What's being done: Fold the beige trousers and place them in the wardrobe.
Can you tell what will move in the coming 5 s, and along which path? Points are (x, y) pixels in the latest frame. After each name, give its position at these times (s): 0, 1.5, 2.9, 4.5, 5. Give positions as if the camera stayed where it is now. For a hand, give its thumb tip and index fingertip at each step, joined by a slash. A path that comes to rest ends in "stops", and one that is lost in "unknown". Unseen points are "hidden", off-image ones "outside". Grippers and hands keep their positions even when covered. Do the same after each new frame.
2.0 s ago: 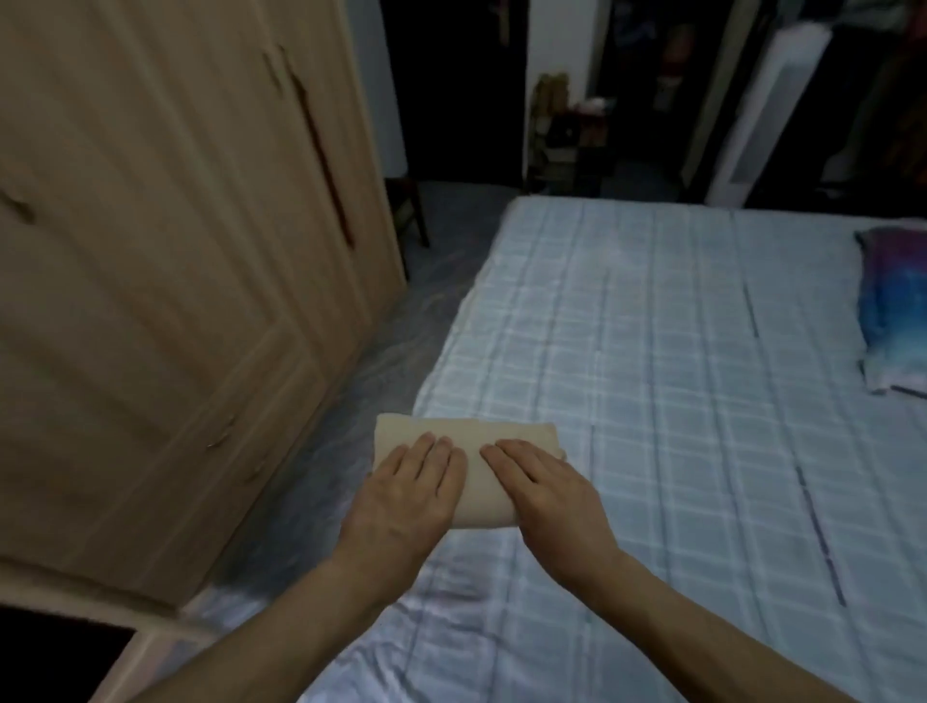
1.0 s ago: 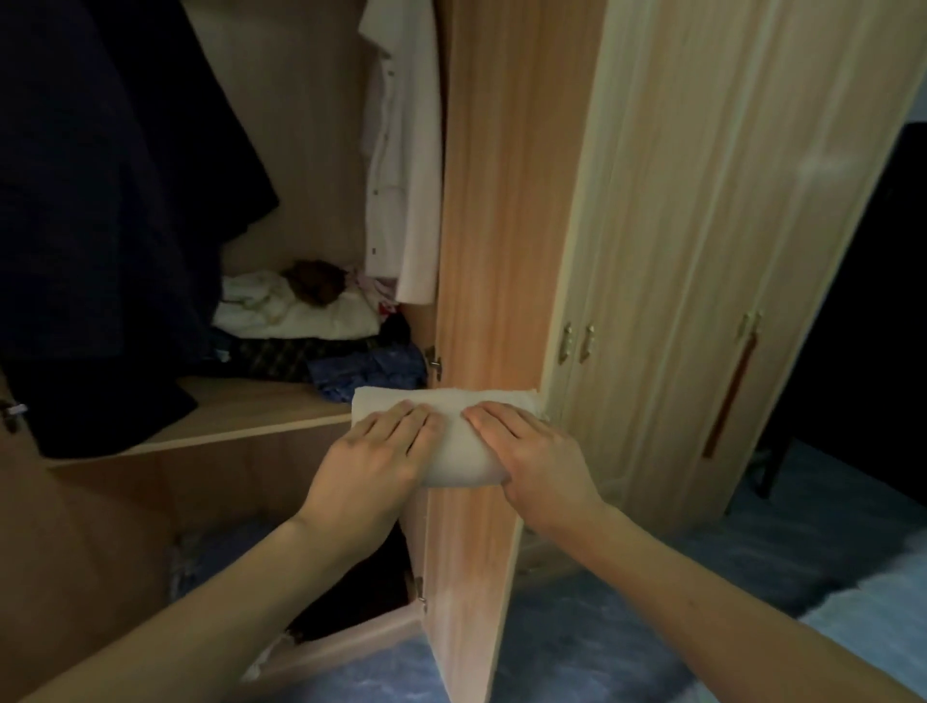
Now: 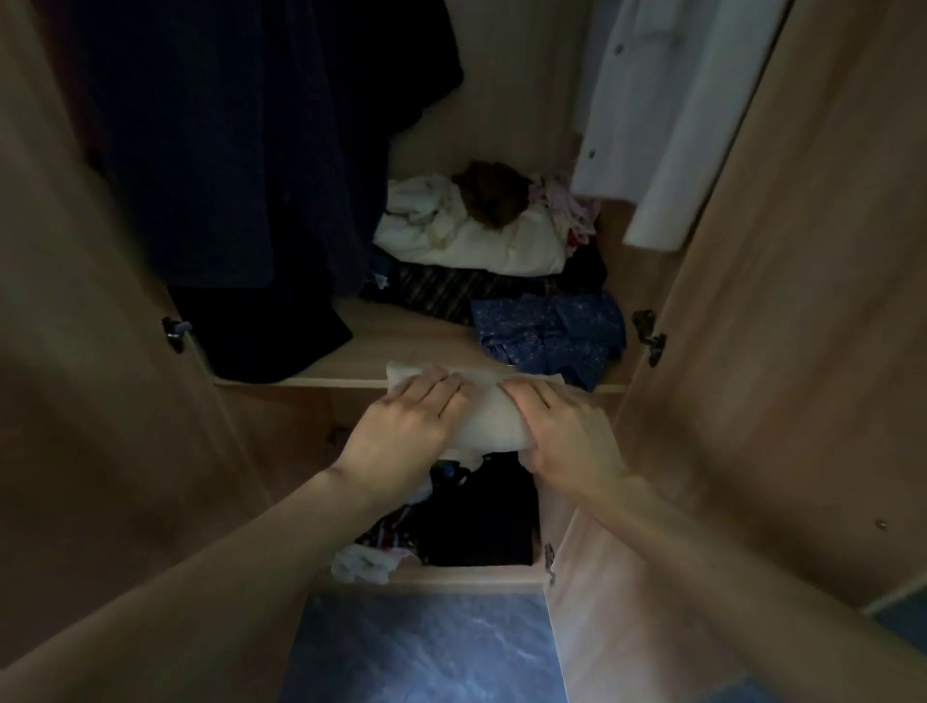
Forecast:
folded beige trousers: (478, 410) (394, 491) (388, 519) stops
left hand: (428, 425)/(458, 394) (369, 515)/(388, 491) (367, 547)/(380, 525) (369, 517)/(369, 498) (350, 492)/(350, 457)
right hand: (533, 456)/(507, 395) (415, 510)/(404, 483) (407, 547)/(398, 516) (408, 483)/(411, 468) (435, 484)/(432, 460)

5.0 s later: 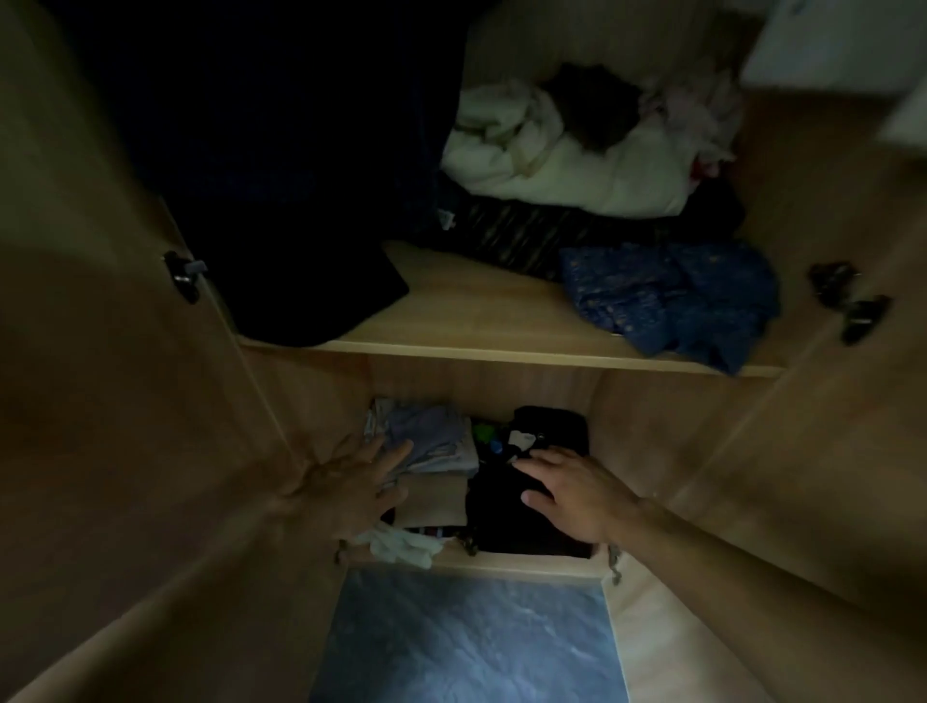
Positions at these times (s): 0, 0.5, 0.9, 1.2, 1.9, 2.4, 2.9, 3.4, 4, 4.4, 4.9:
wooden wardrobe door: (840, 464) (840, 464) (840, 464) (840, 464) (840, 464) outside outside hidden hidden hidden hidden
left hand: (406, 487)/(405, 441) (421, 572)/(407, 464) (416, 565)/(416, 401) (457, 572)/(460, 354) unknown
right hand: (521, 488)/(513, 454) (684, 560)/(658, 449) (837, 581)/(827, 383) outside unknown

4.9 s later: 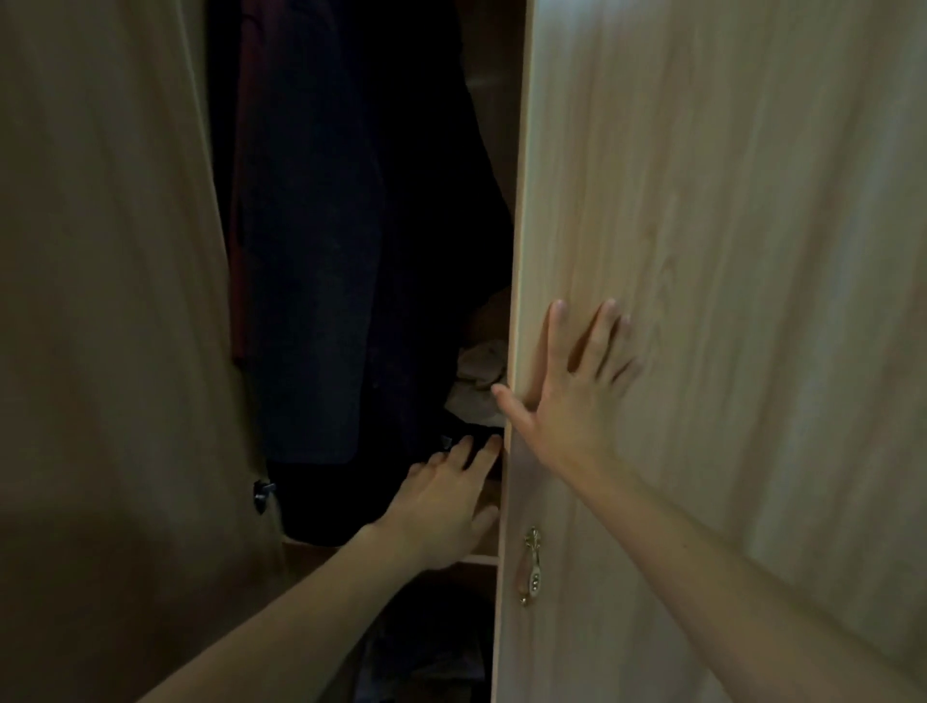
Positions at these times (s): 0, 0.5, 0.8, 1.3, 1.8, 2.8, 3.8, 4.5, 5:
wooden wardrobe door: (674, 348) (665, 318) (663, 307) (666, 327) (665, 310) stops
wooden wardrobe door: (116, 348) (116, 348) (116, 348) (116, 348) (116, 348) (116, 348) outside (147, 288) (253, 308)
left hand: (499, 505)/(496, 431) (472, 462)/(472, 404) (468, 453)/(469, 401) (446, 449)/(448, 396) (378, 438)/(376, 375) outside outside (151, 399)/(44, 233) (370, 369)/(323, 236)
right hand: (494, 385)/(569, 304) (502, 375)/(538, 305) (512, 387)/(533, 304) (528, 381)/(532, 300) (476, 385)/(496, 321) (57, 504)/(116, 387) (81, 559)/(122, 423) (102, 636)/(167, 474) (312, 573)/(365, 444)

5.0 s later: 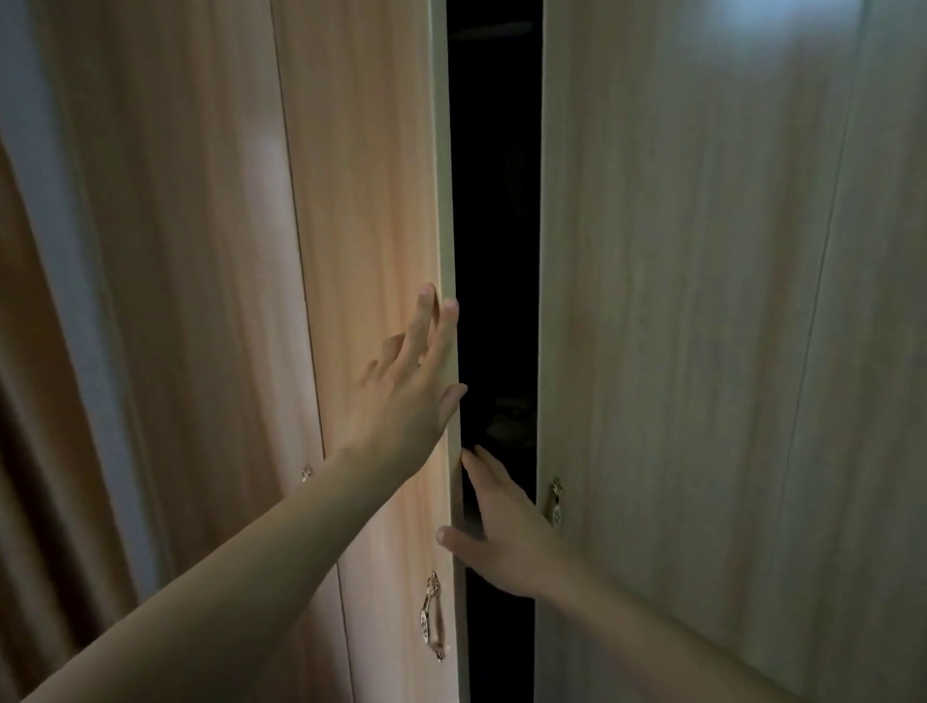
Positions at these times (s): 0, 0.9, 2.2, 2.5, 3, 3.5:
wooden wardrobe door: (380, 348) (420, 348) (431, 357) (435, 336) (446, 314) (417, 328)
left hand: (473, 383)/(448, 300) (513, 366)/(495, 310) (529, 353)/(514, 306) (529, 352)/(514, 306) (525, 364)/(515, 321) (526, 391)/(519, 331)
right hand: (434, 528)/(459, 441) (515, 479)/(529, 414) (539, 419)/(537, 391) (559, 400)/(568, 345) (556, 411)/(572, 335) (594, 391)/(603, 344)

